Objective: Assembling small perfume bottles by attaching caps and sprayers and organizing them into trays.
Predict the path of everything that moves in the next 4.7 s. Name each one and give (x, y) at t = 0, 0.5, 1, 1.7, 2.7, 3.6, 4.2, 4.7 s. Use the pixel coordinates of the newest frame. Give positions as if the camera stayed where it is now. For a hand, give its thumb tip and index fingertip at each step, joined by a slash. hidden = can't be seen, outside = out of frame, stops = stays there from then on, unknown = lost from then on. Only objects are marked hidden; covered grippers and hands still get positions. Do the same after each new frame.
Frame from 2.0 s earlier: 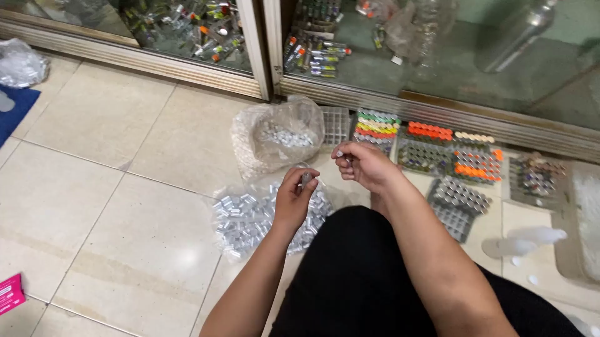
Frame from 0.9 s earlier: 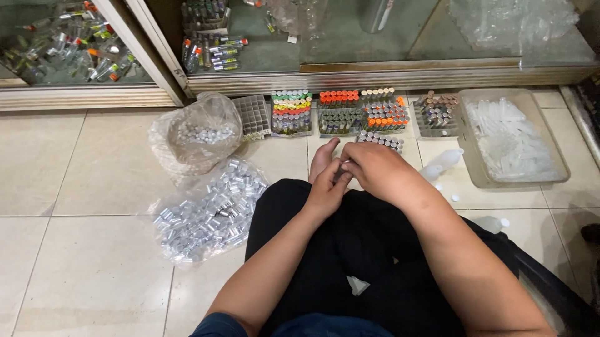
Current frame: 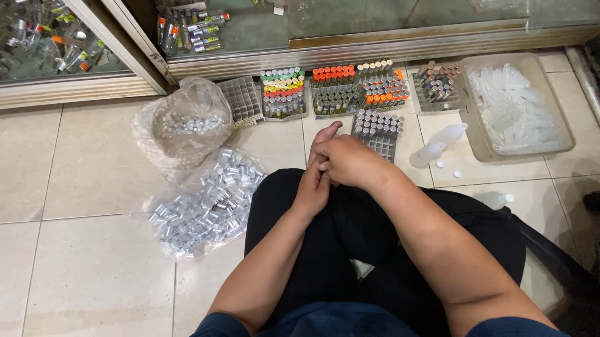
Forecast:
small frosted perfume bottle: hidden hidden hidden (300, 158) (179, 179) (172, 209) (174, 210) (214, 194)
white roller-ball plug: hidden hidden hidden (300, 153) (177, 173) (170, 203) (171, 204) (212, 189)
left hand: (328, 168)/(335, 150) (326, 167)/(335, 152) (343, 153)/(351, 138) (305, 154)/(310, 159) (182, 170)/(187, 173) (174, 204)/(181, 203) (177, 205)/(184, 203) (217, 193)/(225, 182)
right hand: (320, 170)/(323, 168) (321, 170)/(319, 166) (326, 160)/(327, 158) (311, 147)/(313, 154) (246, 183)/(250, 184) (234, 198)/(233, 196) (231, 196)/(228, 183) (241, 186)/(234, 177)

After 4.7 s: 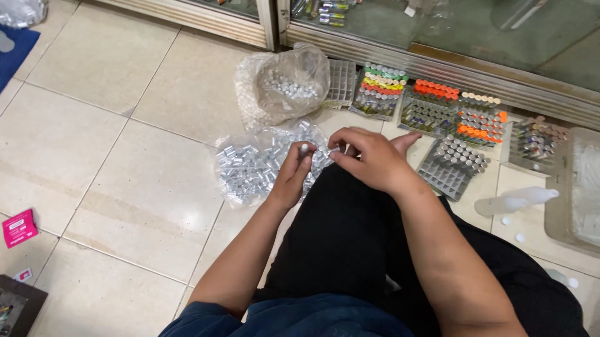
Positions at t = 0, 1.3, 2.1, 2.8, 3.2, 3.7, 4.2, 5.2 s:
small frosted perfume bottle: (303, 154) (352, 168) (359, 172) (366, 175) (372, 174) (381, 177) (393, 181) (453, 209)
silver bottle cap: (335, 151) (364, 163) (366, 162) (375, 165) (379, 164) (391, 167) (402, 172) (469, 194)
left hand: (308, 153)/(316, 147) (355, 170)/(353, 162) (359, 172)/(357, 166) (365, 176)/(364, 170) (370, 176)/(368, 169) (381, 177)/(376, 170) (394, 181)/(392, 176) (469, 202)/(487, 196)
right hand: (336, 156)/(332, 145) (375, 161)/(367, 150) (368, 170)/(373, 156) (373, 172)/(373, 160) (374, 172)/(378, 161) (384, 174)/(389, 165) (408, 181)/(405, 173) (469, 198)/(463, 185)

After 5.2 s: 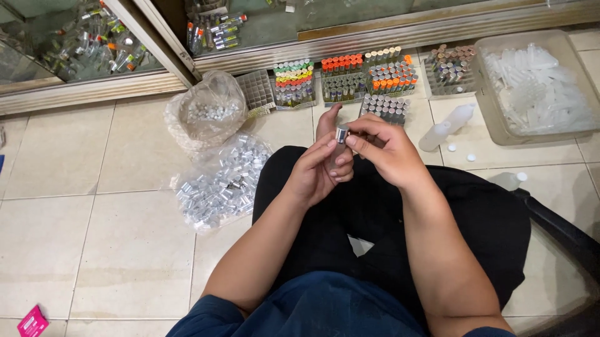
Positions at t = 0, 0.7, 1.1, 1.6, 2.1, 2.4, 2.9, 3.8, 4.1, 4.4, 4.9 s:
small frosted perfume bottle: (336, 153) (355, 154) (372, 148) (383, 137) (383, 139) (391, 142) (399, 127) (388, 123) (382, 126) (378, 121) (388, 130)
silver bottle cap: (341, 135) (361, 138) (379, 131) (394, 120) (397, 125) (402, 120) (408, 101) (396, 110) (392, 109) (386, 109) (397, 124)
left hand: (333, 140)/(351, 130) (352, 144)/(361, 115) (371, 141)/(381, 132) (384, 131)/(385, 128) (375, 141)/(378, 134) (333, 148)/(327, 158) (316, 152)/(304, 151) (395, 127)/(397, 131) (387, 134)/(389, 125) (377, 125)/(383, 129) (384, 134)/(389, 136)
right hand: (348, 138)/(343, 130) (368, 141)/(361, 134) (382, 132)/(376, 127) (397, 121)/(390, 117) (391, 128)/(393, 122) (394, 125)/(397, 123) (399, 107)/(405, 105) (386, 109)/(393, 111) (387, 108)/(393, 109) (382, 114)/(385, 109) (384, 125)/(397, 135)

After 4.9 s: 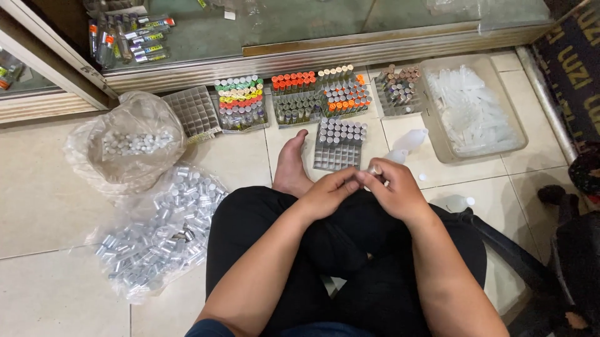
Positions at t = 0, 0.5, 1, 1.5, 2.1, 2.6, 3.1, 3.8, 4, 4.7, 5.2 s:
small frosted perfume bottle: (364, 178) (372, 196) (519, 206) (455, 194) (404, 185) hidden hidden hidden hidden hidden hidden
silver bottle cap: (373, 171) (386, 193) (554, 216) (361, 192) (425, 188) (348, 195) (376, 183) (358, 186) (428, 185) (340, 177) (348, 185)
left hand: (359, 181)/(364, 182) (370, 195)/(377, 204) (313, 146)/(343, 146) (287, 142)/(337, 132) (290, 143)/(339, 136) (304, 145)/(367, 147) (293, 147)/(343, 139) (290, 155)/(348, 140) (275, 137)/(322, 121) (313, 146)/(346, 148) (323, 155)/(345, 151)
right hand: (360, 173)/(374, 184) (368, 196)/(388, 208) (509, 188)/(524, 230) (336, 192)/(345, 198) (393, 179)/(389, 191) (325, 179)/(334, 201) (346, 181)/(347, 189) (336, 191)/(341, 201) (408, 156)/(396, 158) (315, 174)/(329, 194) (324, 178)/(334, 202)

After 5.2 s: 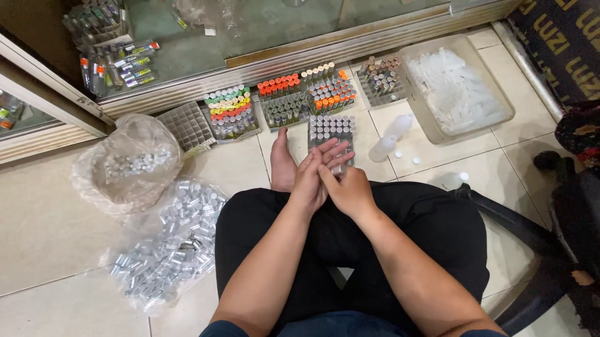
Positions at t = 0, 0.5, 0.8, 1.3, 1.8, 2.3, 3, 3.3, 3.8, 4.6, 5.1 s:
silver bottle cap: (340, 171) (341, 183) (397, 169) (339, 172) (400, 149) (420, 156) (342, 184) (382, 174) (343, 173) (391, 153) (355, 158)
left hand: (313, 147)/(335, 140) (296, 145)/(340, 138) (275, 141)/(327, 128) (275, 143)/(323, 125) (262, 141)/(297, 120) (270, 142)/(309, 123) (276, 148)/(325, 127) (267, 142)/(298, 126) (269, 145)/(322, 124) (267, 143)/(290, 126) (339, 160)/(347, 148)
right hand: (317, 168)/(330, 190) (320, 171)/(325, 185) (347, 171)/(349, 182) (324, 172)/(324, 178) (366, 155)/(360, 156) (353, 157)/(354, 159) (331, 177)/(337, 176) (366, 153)/(360, 157) (322, 172)/(334, 176) (357, 156)/(371, 167) (340, 163)/(356, 172)

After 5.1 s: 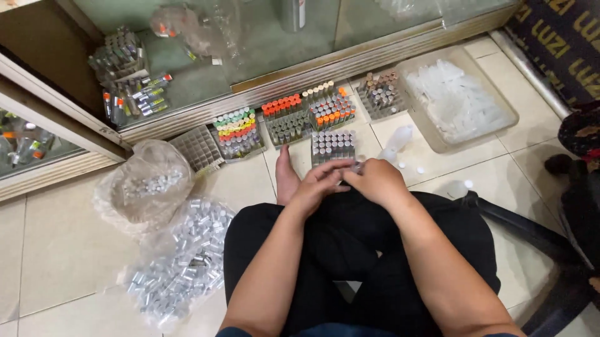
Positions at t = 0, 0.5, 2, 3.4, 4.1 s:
small frosted perfume bottle: (345, 175) (342, 172) (345, 145) (332, 151) (333, 158)
silver bottle cap: (356, 168) (350, 170) (347, 141) (333, 147) (333, 153)
left hand: (339, 170)/(348, 159) (342, 170)/(341, 163) (320, 155)/(317, 153) (317, 157)/(315, 158) (314, 165)/(313, 164)
right hand: (342, 174)/(359, 182) (348, 174)/(351, 166) (347, 150)/(345, 143) (337, 154)/(332, 148) (343, 177)/(351, 185)

